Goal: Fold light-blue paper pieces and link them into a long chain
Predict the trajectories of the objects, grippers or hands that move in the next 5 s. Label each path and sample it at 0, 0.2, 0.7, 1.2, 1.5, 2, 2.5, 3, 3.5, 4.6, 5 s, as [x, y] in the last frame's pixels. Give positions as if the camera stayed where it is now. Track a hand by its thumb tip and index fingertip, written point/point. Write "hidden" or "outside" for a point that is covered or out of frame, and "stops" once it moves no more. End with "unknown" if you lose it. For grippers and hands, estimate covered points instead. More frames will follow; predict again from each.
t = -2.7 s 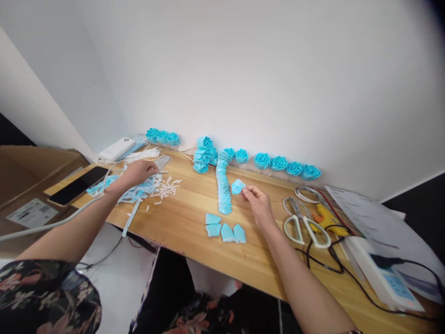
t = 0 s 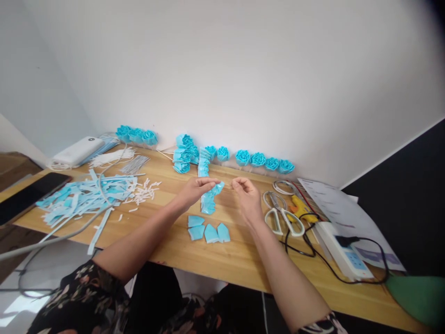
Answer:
left hand: [218, 185]/[220, 183] [218, 185]/[220, 183] [219, 183]/[219, 182] [215, 183]/[216, 187] [217, 184]/[218, 188] [220, 185]/[218, 191] [216, 184]/[212, 189] [218, 189]/[215, 193] [218, 186]/[212, 191] [214, 180]/[213, 185] [217, 186]/[217, 187]
right hand: [234, 182]/[233, 183] [232, 182]/[233, 178] [228, 186]/[233, 174] [223, 188]/[222, 188] [222, 189]/[221, 188] [223, 188]/[223, 187] [229, 183]/[229, 174] [222, 191]/[220, 180] [225, 188]/[220, 189] [226, 187]/[224, 191] [222, 190]/[220, 193]

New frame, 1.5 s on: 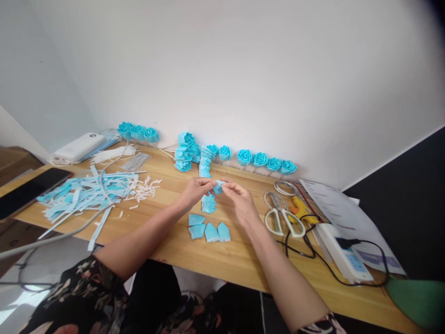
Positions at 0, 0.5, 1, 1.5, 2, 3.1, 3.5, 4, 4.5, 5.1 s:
left hand: [219, 183]/[220, 187] [222, 184]/[220, 190] [217, 183]/[214, 187] [219, 188]/[216, 192] [219, 185]/[214, 190] [216, 179]/[214, 184] [219, 185]/[219, 186] [219, 187]/[220, 188] [207, 176]/[209, 180] [141, 175]/[143, 176]
right hand: [224, 188]/[223, 187] [225, 187]/[224, 187] [231, 183]/[231, 174] [223, 190]/[222, 179] [226, 187]/[222, 188] [227, 186]/[226, 190] [224, 190]/[221, 192] [224, 191]/[220, 192] [227, 187]/[224, 189] [229, 185]/[225, 189]

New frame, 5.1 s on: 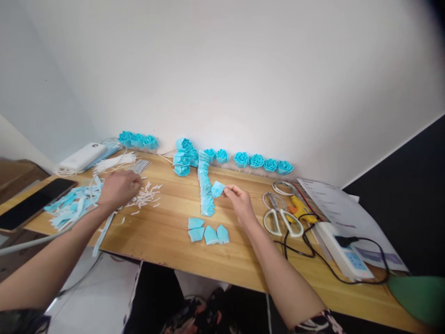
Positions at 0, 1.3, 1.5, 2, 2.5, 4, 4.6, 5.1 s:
left hand: [142, 182]/[143, 183] [213, 188]/[210, 194] [215, 189]/[211, 194] [199, 198]/[192, 205] [197, 206]/[198, 209] [209, 187]/[206, 184] [210, 188]/[207, 185] [214, 191]/[212, 185]
right hand: [225, 189]/[222, 192] [222, 190]/[218, 188] [222, 191]/[220, 192] [226, 187]/[224, 187] [222, 194]/[222, 194] stops

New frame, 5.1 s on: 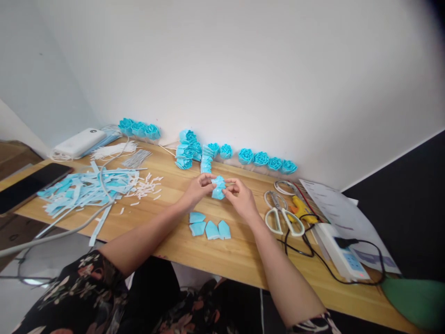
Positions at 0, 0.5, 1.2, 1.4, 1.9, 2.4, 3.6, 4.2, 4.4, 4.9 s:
light-blue folded petal: [219, 183] [218, 184] [222, 187] [222, 189] [220, 192] [221, 194] hidden hidden hidden hidden
long chain of light-blue petals: [208, 172] [209, 173] [210, 173] [209, 174] [210, 173] [212, 176] [211, 182] [208, 171] stops
left hand: [218, 185]/[216, 179] [216, 188]/[215, 178] [219, 189]/[217, 179] [218, 191]/[216, 179] [216, 190]/[214, 179] [208, 176]/[207, 173] [199, 172]/[200, 169] stops
right hand: [224, 191]/[224, 183] [229, 183]/[227, 180] [223, 189]/[226, 176] [223, 190]/[226, 175] [231, 184]/[228, 177] [227, 191]/[225, 181] [211, 153]/[210, 149] [213, 135]/[213, 135] [210, 134]/[209, 133] [209, 141]/[207, 136]

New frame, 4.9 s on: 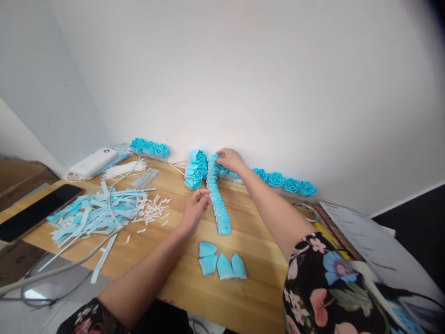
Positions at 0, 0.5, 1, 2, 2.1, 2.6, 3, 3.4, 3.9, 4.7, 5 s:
light-blue folded petal: [238, 266] [238, 266] [238, 266] [244, 251] [247, 236] [234, 218] [234, 226] [236, 215] stops
left hand: [209, 196]/[210, 193] [209, 197]/[210, 193] [208, 197]/[209, 193] [243, 254]/[236, 259] [244, 241]/[237, 253] [237, 218]/[232, 224] [236, 221]/[229, 227] [236, 215]/[232, 220] [238, 225]/[228, 228] [236, 216]/[230, 221] [237, 223]/[229, 225]
right hand: [219, 161]/[217, 155] [220, 161]/[217, 157] [227, 158]/[224, 157] [250, 248]/[249, 246] [254, 237]/[251, 232] [246, 224]/[240, 215] [236, 221]/[230, 212] [236, 221]/[235, 207] [235, 223]/[233, 210] stops

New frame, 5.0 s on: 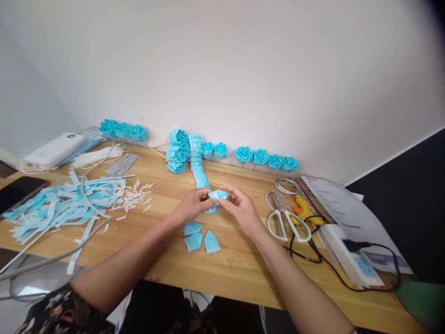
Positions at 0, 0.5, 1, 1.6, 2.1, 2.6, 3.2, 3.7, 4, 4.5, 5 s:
light-blue folded petal: [218, 195] [217, 196] [216, 192] [215, 192] [218, 189] [219, 190] [219, 191] [219, 189] [222, 185] [221, 188] [218, 189]
left hand: [220, 200]/[213, 203] [219, 201]/[213, 203] [216, 194]/[208, 198] [214, 192]/[208, 197] [215, 196]/[213, 198] [216, 200]/[217, 199] [214, 200]/[218, 199] [211, 194]/[214, 197] [179, 180]/[180, 182] [147, 187]/[147, 181] [215, 184]/[213, 190]
right hand: [220, 199]/[219, 189] [223, 197]/[219, 188] [225, 195]/[222, 185] [222, 199]/[218, 188] [223, 196]/[222, 186] [223, 199]/[219, 188] [223, 199]/[218, 189] [225, 196]/[223, 185] [229, 192]/[227, 183] [227, 194]/[225, 186] [225, 196]/[221, 189]

